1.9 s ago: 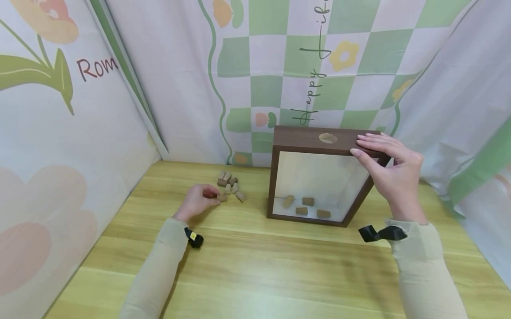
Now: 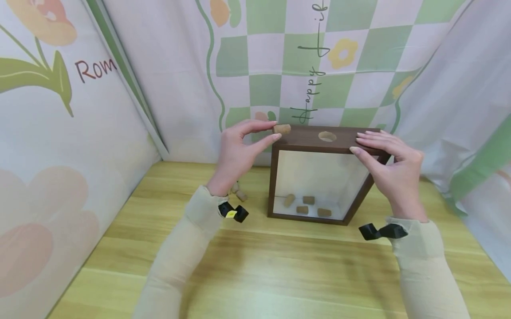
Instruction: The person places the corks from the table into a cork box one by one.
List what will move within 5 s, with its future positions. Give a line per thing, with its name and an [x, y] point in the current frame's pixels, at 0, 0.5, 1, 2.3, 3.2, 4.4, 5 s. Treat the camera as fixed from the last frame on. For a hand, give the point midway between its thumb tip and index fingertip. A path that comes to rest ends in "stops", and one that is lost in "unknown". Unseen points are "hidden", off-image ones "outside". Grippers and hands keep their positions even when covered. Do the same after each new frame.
brown cork: [282, 129] [316, 127] [329, 134] hidden hidden hidden hidden
pale cork: [228, 188] [228, 188] [228, 188] [228, 188] [229, 186] [231, 155] [257, 127]
left hand: [288, 130] [321, 125] [336, 123] [247, 163] [241, 188] [241, 154] [266, 130]

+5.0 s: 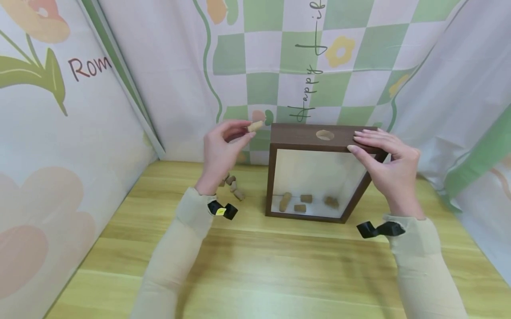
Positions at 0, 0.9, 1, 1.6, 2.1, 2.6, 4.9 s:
pale cork: [255, 126] [324, 123] [324, 124] [301, 206] stops
dark brown cork: [220, 182] [220, 182] [220, 182] [220, 182] [220, 182] [220, 182] [223, 167]
left hand: [264, 129] [331, 119] [333, 120] [328, 115] [275, 117] [234, 154] [235, 162]

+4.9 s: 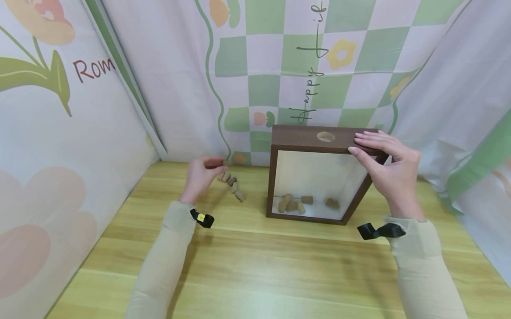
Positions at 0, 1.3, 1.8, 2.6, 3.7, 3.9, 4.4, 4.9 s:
dark brown cork: [224, 168] [282, 122] [319, 123] [324, 153] hidden hidden hidden hidden
left hand: [236, 163] [289, 122] [325, 120] [334, 126] [259, 130] [244, 145] [231, 168] [232, 172]

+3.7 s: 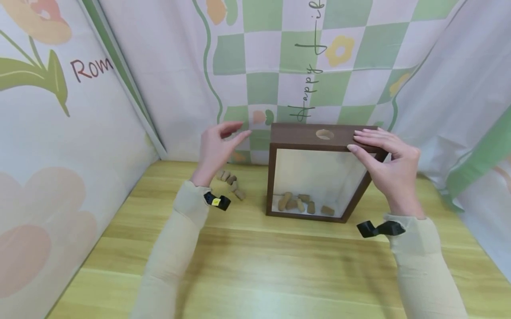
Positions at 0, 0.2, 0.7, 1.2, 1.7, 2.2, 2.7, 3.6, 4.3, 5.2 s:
pale cork: [220, 175] [220, 175] [220, 175] [221, 173] [222, 175] [218, 170] [215, 159] [240, 130] [286, 118] [325, 123]
left hand: [258, 128] [243, 144] [230, 167] [231, 171] [231, 174] [228, 169] [227, 157] [249, 132] [292, 121] [333, 118]

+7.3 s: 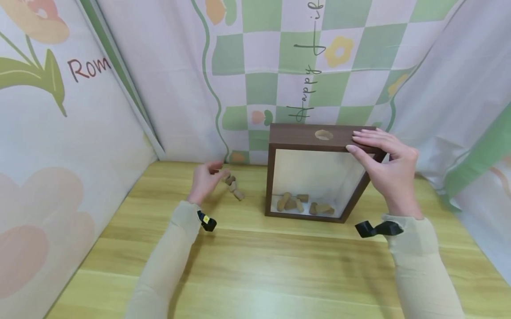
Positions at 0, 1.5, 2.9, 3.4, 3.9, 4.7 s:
tan cork: [225, 175] [218, 168] [235, 132] [262, 116] [304, 118] [314, 181]
left hand: [237, 166] [229, 165] [245, 130] [271, 117] [310, 118] [329, 120]

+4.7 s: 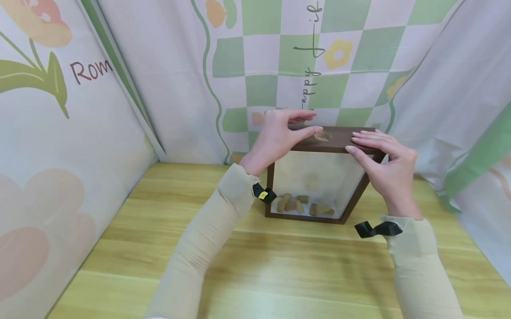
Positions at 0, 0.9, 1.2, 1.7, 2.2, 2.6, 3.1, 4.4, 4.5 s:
tan cork: [314, 182] [322, 202] stops
dark mottled cork: [231, 181] [231, 181] [231, 181] [231, 181] [230, 181] [231, 180] [230, 180] [226, 163] [231, 156]
left hand: [328, 121] [261, 134] [248, 150] [239, 171] [240, 178] [240, 180] [240, 180] [237, 162] [237, 157]

